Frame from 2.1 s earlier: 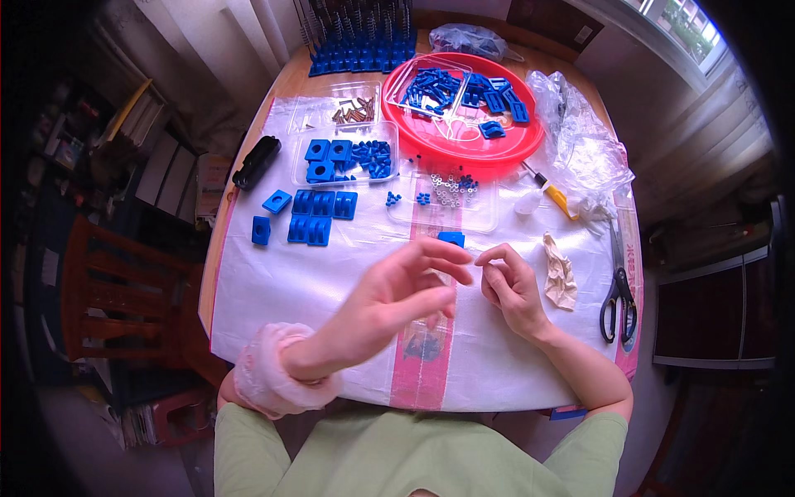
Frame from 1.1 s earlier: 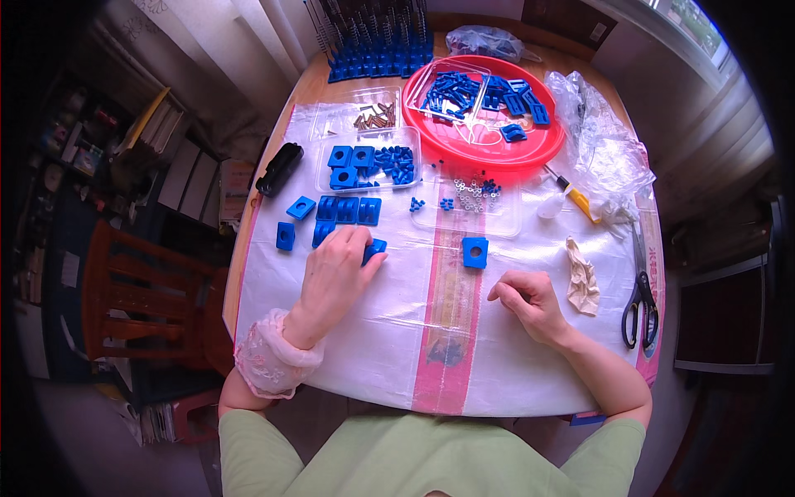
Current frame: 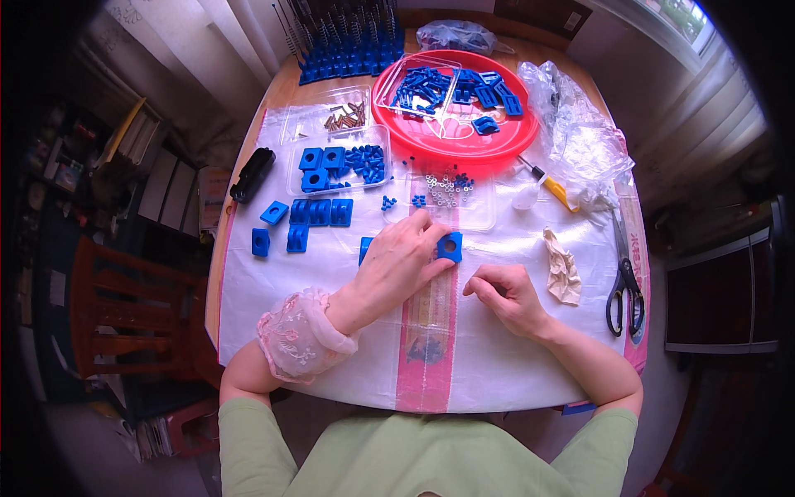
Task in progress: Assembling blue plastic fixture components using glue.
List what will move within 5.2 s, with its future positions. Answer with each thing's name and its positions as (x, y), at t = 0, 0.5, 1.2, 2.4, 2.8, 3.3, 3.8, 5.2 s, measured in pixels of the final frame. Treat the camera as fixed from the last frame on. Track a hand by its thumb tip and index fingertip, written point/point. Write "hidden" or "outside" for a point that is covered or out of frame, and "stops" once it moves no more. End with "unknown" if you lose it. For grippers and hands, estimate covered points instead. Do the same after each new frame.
blue plastic plate with round hole: (450, 246) (448, 241) (445, 233) (468, 278) (479, 275) (480, 222) (714, 363) (461, 279)
left hand: (446, 262)/(447, 232) (446, 258)/(443, 228) (444, 251)/(441, 219) (458, 292)/(472, 257) (469, 268)/(479, 259) (461, 209)/(493, 218) (714, 365)/(709, 372) (444, 266)/(478, 270)
right hand: (475, 283)/(470, 290) (475, 280)/(470, 287) (475, 280)/(469, 279) (488, 258)/(485, 265) (495, 258)/(490, 266) (503, 254)/(493, 248) (451, 337)/(434, 332) (546, 212)/(558, 188)

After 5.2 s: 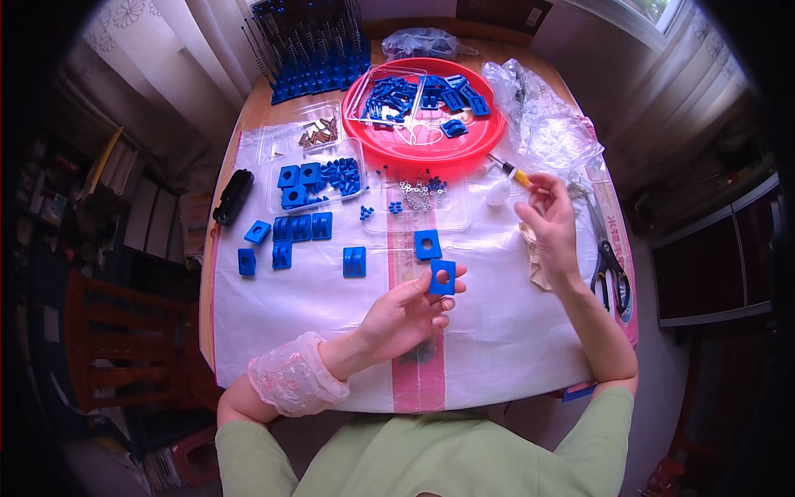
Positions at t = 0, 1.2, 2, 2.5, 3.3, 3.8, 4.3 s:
small white glue bottle: (498, 194) (545, 218) (539, 233) (540, 238) stops
right hand: (519, 205)/(529, 181) (558, 212)/(545, 210) (546, 224)/(539, 229) (549, 228)/(543, 234) stops

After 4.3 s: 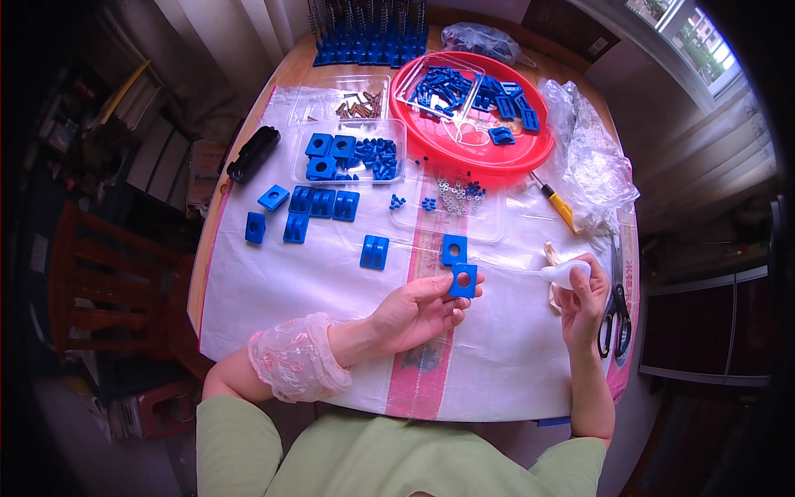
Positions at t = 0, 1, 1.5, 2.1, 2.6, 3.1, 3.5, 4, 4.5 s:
right hand: (576, 265)/(570, 269) (587, 261)/(578, 266) (586, 259)/(580, 264) (585, 260)/(578, 265) (584, 259)/(577, 263) (583, 259)/(577, 262) (584, 260)/(577, 263) (595, 262)/(587, 266) (586, 267)/(580, 273)

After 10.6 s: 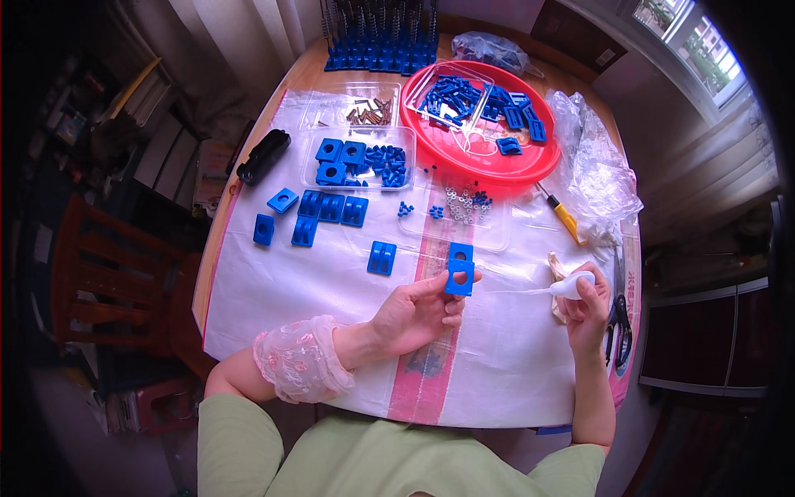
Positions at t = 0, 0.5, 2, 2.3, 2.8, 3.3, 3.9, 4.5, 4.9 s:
small white glue bottle: (573, 286) hidden (574, 285) (575, 285) (578, 277) (576, 278) (601, 272) (603, 230) (548, 217)

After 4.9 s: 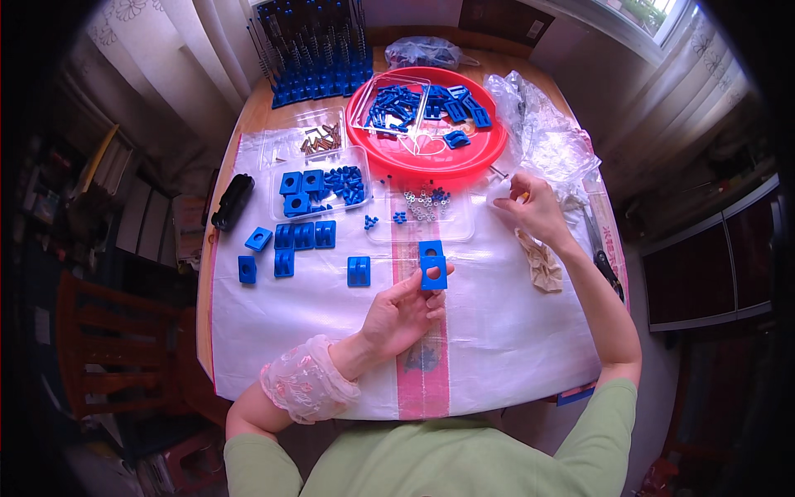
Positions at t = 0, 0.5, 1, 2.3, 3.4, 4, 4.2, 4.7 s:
blue plastic plate with round hole: (434, 273) (433, 272) (433, 272) (437, 270) (448, 294) (458, 288) (472, 277) (476, 277)
left hand: (417, 271)/(443, 266) (416, 270)/(442, 266) (417, 269)/(440, 269) (416, 266)/(450, 260) (440, 294)/(462, 284) (435, 279)/(466, 289) (450, 304)/(448, 316) (360, 265)/(337, 271)
right hand: (500, 202)/(510, 193) (501, 214)/(510, 203) (521, 211)/(534, 188) (434, 297)/(425, 250) (469, 289)/(458, 267) (465, 303)/(466, 270) (479, 290)/(482, 258) (481, 289)/(481, 259)

